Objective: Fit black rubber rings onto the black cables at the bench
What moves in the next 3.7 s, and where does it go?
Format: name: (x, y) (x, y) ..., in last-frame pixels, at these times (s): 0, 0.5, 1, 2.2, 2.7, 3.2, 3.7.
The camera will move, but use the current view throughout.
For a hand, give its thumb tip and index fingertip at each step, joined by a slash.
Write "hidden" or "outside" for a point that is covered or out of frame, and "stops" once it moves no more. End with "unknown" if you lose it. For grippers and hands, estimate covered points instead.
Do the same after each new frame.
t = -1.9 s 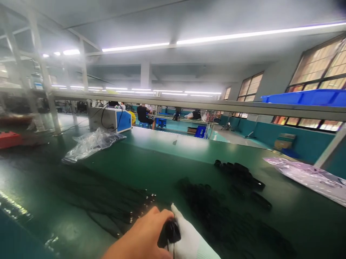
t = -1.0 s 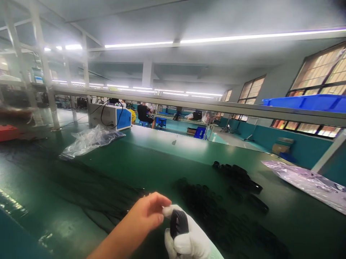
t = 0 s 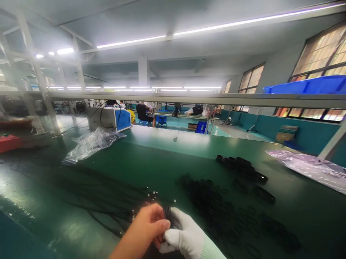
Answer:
black cable: (167, 218) (165, 224) (170, 224) (166, 224) (165, 227) (162, 230) (164, 224)
left hand: (171, 223)/(165, 225) (154, 219)/(166, 210) (159, 212)/(167, 203) (158, 222)/(158, 229) (154, 219)/(155, 220) (151, 220)/(162, 215) (154, 212)/(158, 206)
right hand: (164, 237)/(159, 221) (166, 242)/(160, 221) (173, 218)/(160, 220) (172, 221)/(159, 219) (170, 226)/(156, 223) (165, 237)/(155, 225) (171, 212)/(157, 216)

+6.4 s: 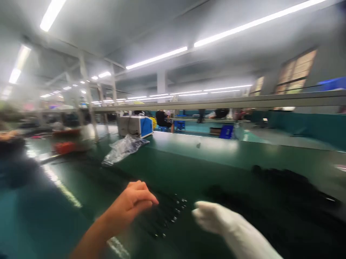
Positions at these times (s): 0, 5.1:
left hand: (152, 197)/(157, 202) (200, 257)/outside

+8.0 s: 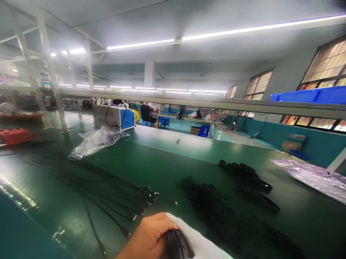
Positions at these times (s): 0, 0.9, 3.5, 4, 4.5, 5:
black cable: (176, 245) (175, 242) (189, 224) (175, 237) (192, 235) (180, 229)
left hand: (168, 234)/(181, 241) (162, 235)/(167, 226) (161, 252)/(178, 238) outside/(177, 230) (168, 233)/(171, 236) (170, 227)/(187, 219)
right hand: outside/(164, 224) (166, 234)/(161, 239) (180, 242)/(174, 218) (164, 246)/(162, 215) (181, 230)/(177, 225) (177, 248)/(166, 230)

